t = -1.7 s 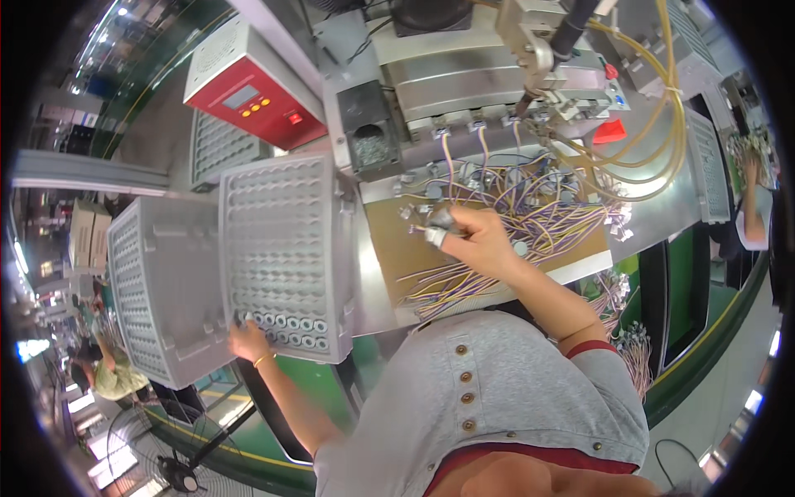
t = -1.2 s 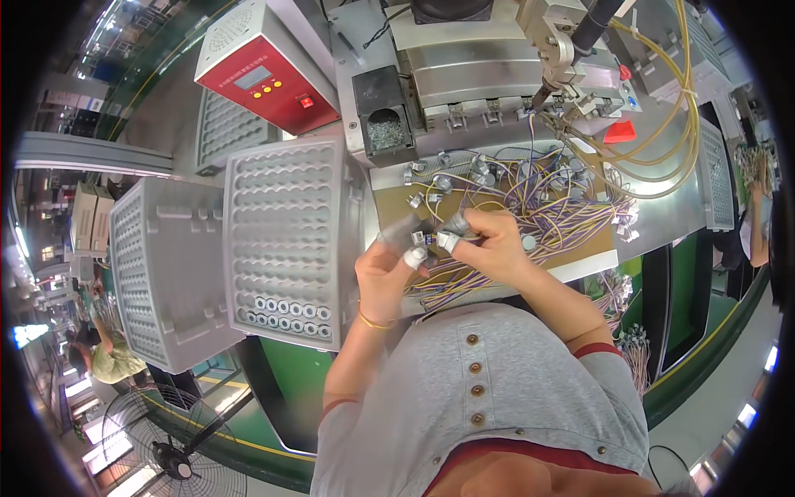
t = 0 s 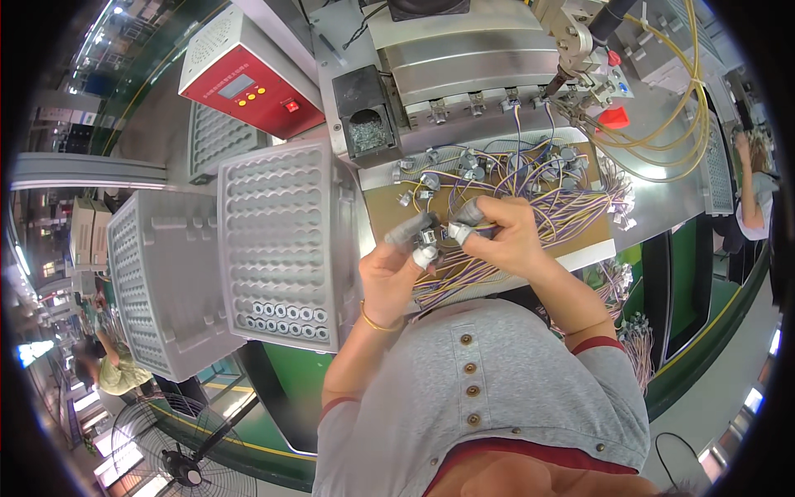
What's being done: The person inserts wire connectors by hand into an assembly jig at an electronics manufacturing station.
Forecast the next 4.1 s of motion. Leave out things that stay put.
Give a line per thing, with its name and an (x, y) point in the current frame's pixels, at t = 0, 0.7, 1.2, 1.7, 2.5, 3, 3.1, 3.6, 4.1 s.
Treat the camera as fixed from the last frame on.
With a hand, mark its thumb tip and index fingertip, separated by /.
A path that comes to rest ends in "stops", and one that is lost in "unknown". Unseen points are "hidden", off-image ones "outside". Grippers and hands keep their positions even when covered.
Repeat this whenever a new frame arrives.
small round silver motor: (427, 237) (447, 240) (415, 241) (436, 240) (449, 236) (493, 204) (555, 154) (576, 109) (575, 96)
purple and yellow wire harness: (478, 229) (480, 237) (469, 234) (481, 237) (487, 237) (525, 216) (570, 186) (577, 155) (582, 137)
left hand: (431, 252)/(423, 219) (441, 249)/(436, 222) (411, 243)/(414, 229) (426, 234)/(433, 218) (432, 236)/(436, 218) (447, 232)/(458, 205) (430, 234)/(437, 208) (373, 250)/(369, 235) (377, 263)/(381, 246)
right hand: (461, 234)/(467, 227) (458, 245)/(476, 237) (598, 143)/(602, 143) (625, 101)/(631, 93) (461, 241)/(462, 240) (498, 203)/(492, 191) (542, 162)/(538, 149) (588, 111)/(581, 111) (560, 173)/(557, 163)

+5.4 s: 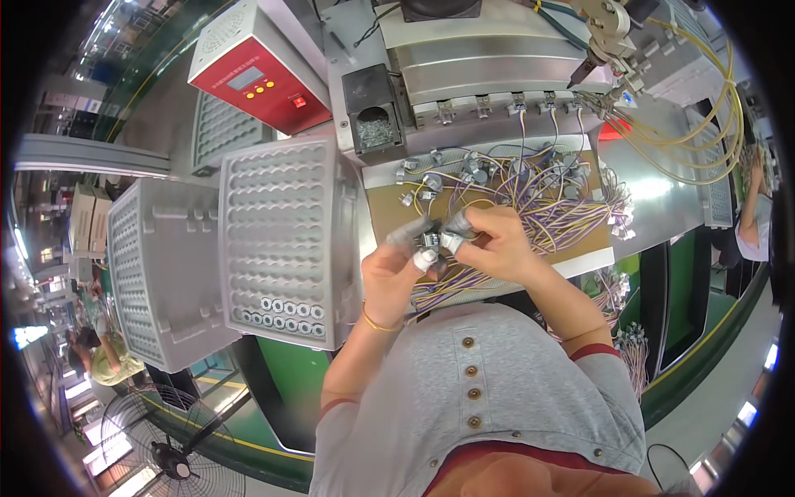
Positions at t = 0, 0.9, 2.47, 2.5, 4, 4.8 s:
small round silver motor: (431, 240) (451, 230) (622, 115) (625, 114) hidden hidden
purple and yellow wire harness: (475, 239) (499, 236) (602, 158) (604, 157) (568, 160) (568, 160)
small round silver motor: hidden hidden hidden hidden (373, 239) (404, 234)
purple and yellow wire harness: hidden hidden (444, 229) (445, 228) (427, 230) (444, 236)
left hand: (431, 253)/(426, 222) (436, 234)/(442, 210) (377, 223)/(372, 201) (376, 223)/(373, 203) (378, 249)/(372, 222) (398, 238)/(403, 219)
right hand: (456, 244)/(458, 237) (461, 231)/(456, 226) (621, 105)/(628, 97) (622, 105)/(629, 98) (419, 231)/(423, 228) (425, 238)/(424, 234)

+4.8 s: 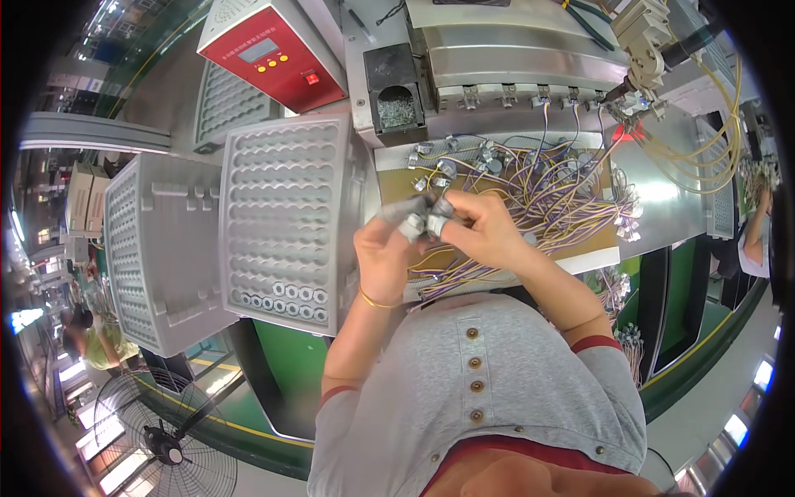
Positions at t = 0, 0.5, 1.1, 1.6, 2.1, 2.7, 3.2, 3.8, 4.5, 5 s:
small round silver motor: (426, 220) (492, 126) (470, 110) (471, 102) stops
purple and yellow wire harness: (467, 224) (507, 175) (495, 164) (482, 151) stops
small round silver motor: hidden hidden hidden hidden hidden hidden (417, 225) (430, 224) (516, 111) (511, 103)
purple and yellow wire harness: hidden hidden (450, 238) (421, 245) (430, 254) (453, 211) (465, 223) (469, 227) (523, 164) (517, 159)
left hand: (415, 224)/(420, 204) (447, 248)/(450, 227) (402, 241)/(411, 222) (384, 258)/(382, 241) (393, 253)/(391, 233) (285, 292)/(267, 290) (417, 239)/(409, 205) (422, 227)/(425, 207) (396, 256)/(399, 240) (394, 250)/(394, 239)
right hand: (442, 225)/(441, 221) (493, 132)/(495, 140) (483, 126)/(488, 138) (431, 248)/(425, 238) (436, 261)/(438, 252) (452, 215)/(448, 208) (444, 226)/(447, 222) (447, 231)/(450, 227) (521, 121)/(526, 131) (509, 116)/(510, 121)

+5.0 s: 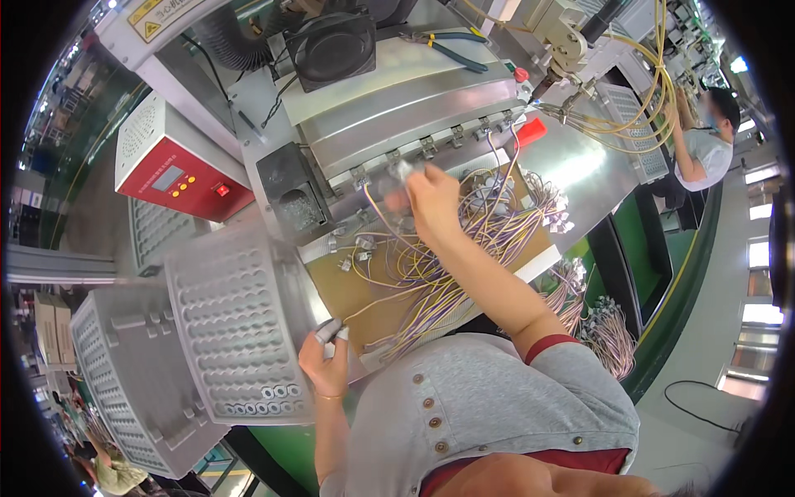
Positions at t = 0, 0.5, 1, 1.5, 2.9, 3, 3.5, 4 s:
small round silver motor: hidden hidden hidden (354, 312) (451, 189) (447, 167) (430, 154) (421, 155)
purple and yellow wire harness: (388, 298) (383, 310) (403, 274) (400, 293) (468, 232) (461, 215) (449, 202) (425, 205)
purple and yellow wire harness: hidden hidden hidden hidden hidden hidden (425, 291) (387, 304)
left hand: (341, 331)/(336, 322) (346, 333)/(339, 322) (273, 389)/(259, 390) (362, 317)/(353, 291) (426, 309)/(420, 285) (423, 312)/(422, 296) (389, 319)/(393, 306) (326, 312)/(330, 295)
right hand: (402, 174)/(404, 178) (384, 316)/(376, 304) (393, 275)/(384, 268) (390, 299)/(390, 291) (441, 193)/(438, 192) (451, 165)/(451, 170) (443, 164)/(443, 171) (459, 200)/(454, 193)

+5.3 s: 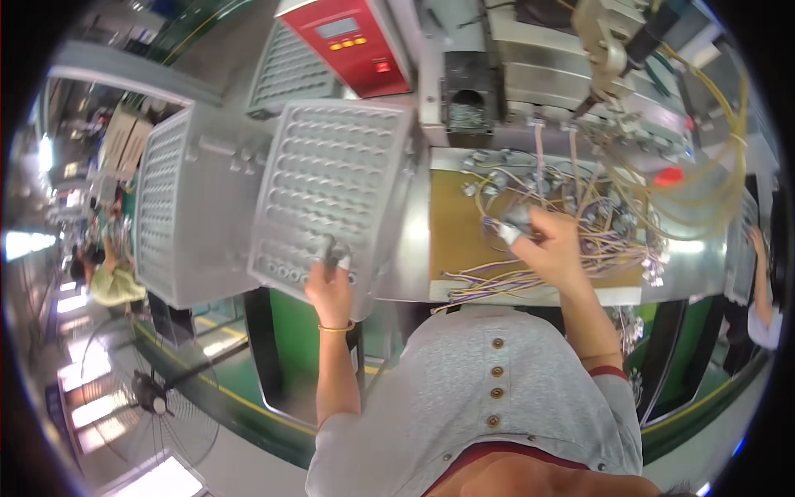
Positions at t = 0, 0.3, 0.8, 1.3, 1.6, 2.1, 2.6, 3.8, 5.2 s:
small round silver motor: (337, 255) (469, 231) (506, 236) (578, 205) (636, 156) (632, 151) hidden hidden hidden
purple and yellow wire harness: hidden (520, 238) (534, 246) (584, 237) (616, 205) (617, 201) hidden hidden hidden
small round silver motor: hidden hidden hidden hidden hidden hidden (428, 238) (497, 239) (643, 167)
purple and yellow wire harness: hidden hidden hidden hidden hidden (505, 255) (487, 241) (539, 245) (628, 209)
left hand: (350, 260)/(337, 244) (463, 244)/(461, 212) (490, 245)/(493, 216) (524, 251)/(533, 222) (500, 259)/(512, 251) (455, 258)/(466, 246) (418, 241)/(420, 217) (490, 254)/(490, 219) (510, 274)/(518, 267)
right hand: (510, 233)/(512, 227) (505, 241)/(508, 235) (512, 247)/(521, 244) (573, 208)/(574, 202) (637, 165)/(636, 181) (632, 160)/(628, 167) (493, 253)/(484, 240) (517, 247)/(522, 242) (651, 167)/(645, 170)

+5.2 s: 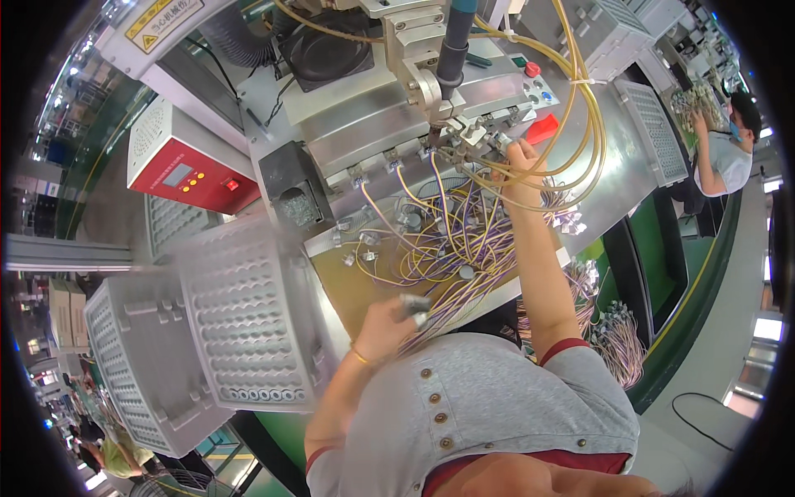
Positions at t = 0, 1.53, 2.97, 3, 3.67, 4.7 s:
small round silver motor: (501, 144) hidden (454, 140) (454, 140) hidden hidden
purple and yellow wire harness: (503, 193) hidden (470, 176) (470, 176) (470, 176) hidden
small round silver motor: hidden (291, 327) (437, 247) (462, 220) (517, 123) hidden
purple and yellow wire harness: (453, 292) (379, 289) (469, 262) (485, 245) (508, 187) hidden
purple and yellow wire harness: hidden hidden hidden hidden (422, 301) (357, 287)
left hand: (419, 315)/(424, 304) (292, 332)/(280, 314) (412, 301)/(410, 277) (411, 305)/(409, 285) (378, 315)/(380, 304) (241, 393)/(238, 395)
right hand: (507, 140)/(502, 147) (379, 295)/(376, 288) (437, 248)/(430, 232) (465, 226)/(458, 210) (531, 119)/(522, 129) (361, 296)/(361, 287)

